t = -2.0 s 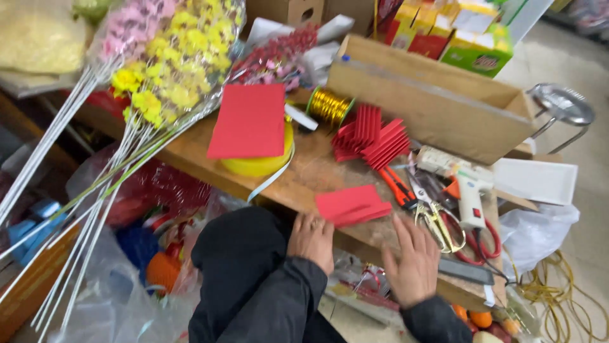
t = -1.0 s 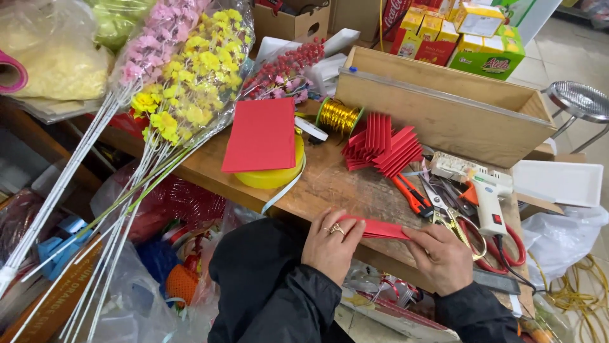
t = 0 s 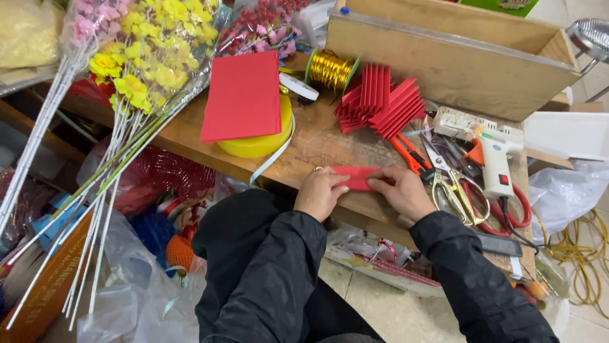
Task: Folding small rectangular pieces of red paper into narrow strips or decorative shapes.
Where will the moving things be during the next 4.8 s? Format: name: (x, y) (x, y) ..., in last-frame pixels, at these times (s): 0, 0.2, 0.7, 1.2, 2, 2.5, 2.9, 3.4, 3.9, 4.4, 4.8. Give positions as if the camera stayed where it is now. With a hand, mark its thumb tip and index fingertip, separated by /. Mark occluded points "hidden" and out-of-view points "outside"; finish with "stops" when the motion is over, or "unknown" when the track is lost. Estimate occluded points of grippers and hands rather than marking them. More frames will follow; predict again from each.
small folded red paper: (357, 178) (357, 178) (358, 179) (356, 179) (353, 179) (354, 181) (353, 179) (354, 188) (359, 207) (364, 191) (360, 187)
left hand: (348, 188)/(349, 179) (348, 191)/(348, 181) (349, 192)/(349, 186) (348, 192)/(347, 186) (377, 216)/(353, 187) (381, 217)/(356, 187) (397, 223)/(366, 188) (346, 211)/(325, 193) (343, 207)/(333, 192) (350, 191)/(352, 185) (352, 195)/(350, 193)
right hand: (370, 185)/(369, 177) (371, 184)/(370, 178) (370, 187)/(370, 181) (357, 204)/(359, 187) (358, 208)/(359, 186) (386, 206)/(385, 185) (386, 208)/(385, 185) (391, 217)/(401, 186) (354, 220)/(362, 219) (374, 202)/(375, 185) (375, 199)/(371, 195)

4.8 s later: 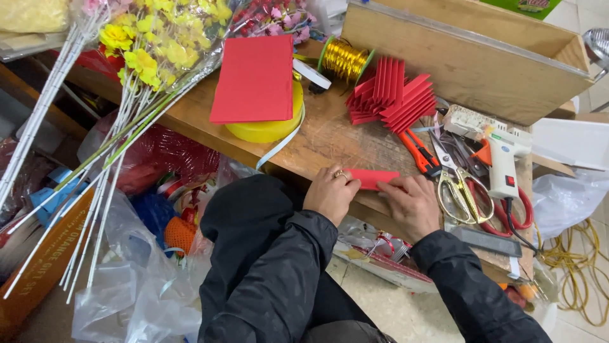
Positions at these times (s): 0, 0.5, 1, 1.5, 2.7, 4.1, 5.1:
small folded red paper: (368, 179) (367, 180) (367, 179) (366, 179) (364, 176) (367, 178) (377, 189)
left hand: (360, 186)/(357, 184) (357, 187)/(358, 177) (357, 184)/(357, 178) (358, 186)/(358, 181) (374, 204)/(359, 181) (360, 203)/(342, 177) (365, 192)/(371, 175)
right hand: (383, 191)/(379, 187) (380, 182)/(380, 174) (381, 180)/(380, 172) (380, 182)/(380, 175) (367, 199)/(364, 183) (399, 201)/(400, 185) (393, 200)/(393, 191)

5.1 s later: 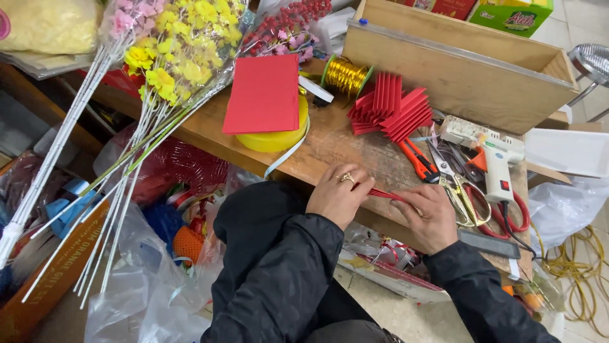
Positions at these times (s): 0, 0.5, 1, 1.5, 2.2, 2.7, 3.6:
small folded red paper: (379, 192) (373, 189) (368, 185) (368, 187) (364, 186) (351, 183) (357, 189)
left hand: (368, 195)/(373, 179) (365, 189)/(362, 189) (362, 190)/(364, 179) (361, 192)/(362, 184) (358, 191)/(359, 186) (408, 206)/(394, 183) (350, 201)/(339, 176)
right hand: (395, 202)/(394, 193) (383, 191)/(378, 186) (379, 184)/(377, 177) (380, 187)/(378, 179) (363, 202)/(366, 182) (394, 208)/(392, 188) (370, 222)/(385, 185)

